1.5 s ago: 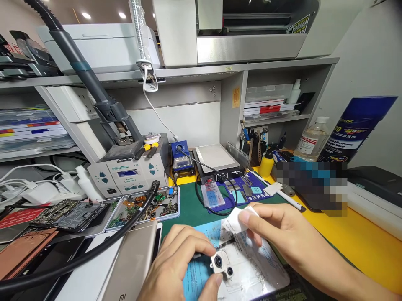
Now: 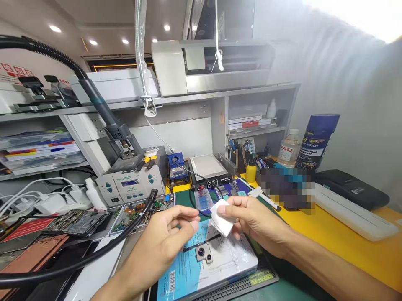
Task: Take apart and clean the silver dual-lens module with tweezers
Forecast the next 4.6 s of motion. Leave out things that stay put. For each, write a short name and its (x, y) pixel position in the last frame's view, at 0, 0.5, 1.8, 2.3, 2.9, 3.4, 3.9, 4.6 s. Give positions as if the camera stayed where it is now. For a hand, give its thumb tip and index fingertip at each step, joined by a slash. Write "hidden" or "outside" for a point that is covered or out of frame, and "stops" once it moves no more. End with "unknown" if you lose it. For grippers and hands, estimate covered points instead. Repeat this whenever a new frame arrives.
white cleaning cloth: (222, 217) (222, 220) (176, 214) (173, 228) (186, 243) (190, 243) stops
metal tweezers: hidden hidden (272, 225) (266, 193) (217, 205) (224, 217) stops
left hand: (202, 221)/(199, 215) (231, 223)/(223, 232) (171, 222)/(175, 213) (175, 222)/(176, 219) (188, 236)/(191, 235) (190, 238)/(198, 232) (186, 238)/(198, 235) (185, 240)/(197, 236)
right hand: (217, 208)/(226, 218) (218, 208)/(218, 215) (253, 185)/(250, 183) (262, 196)/(269, 202) (204, 213)/(212, 209) (207, 229)/(213, 222) (205, 230)/(212, 227) (203, 228)/(212, 228)

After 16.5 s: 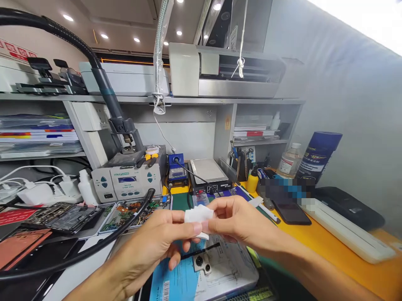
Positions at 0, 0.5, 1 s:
white cleaning cloth: (199, 221) (195, 228) (194, 233)
metal tweezers: hidden (255, 235) (257, 199)
left hand: (207, 224)/(205, 233) (202, 228)/(193, 244) (197, 235)/(195, 248)
right hand: (200, 225)/(201, 227) (273, 249)/(282, 254) (237, 218)/(245, 222)

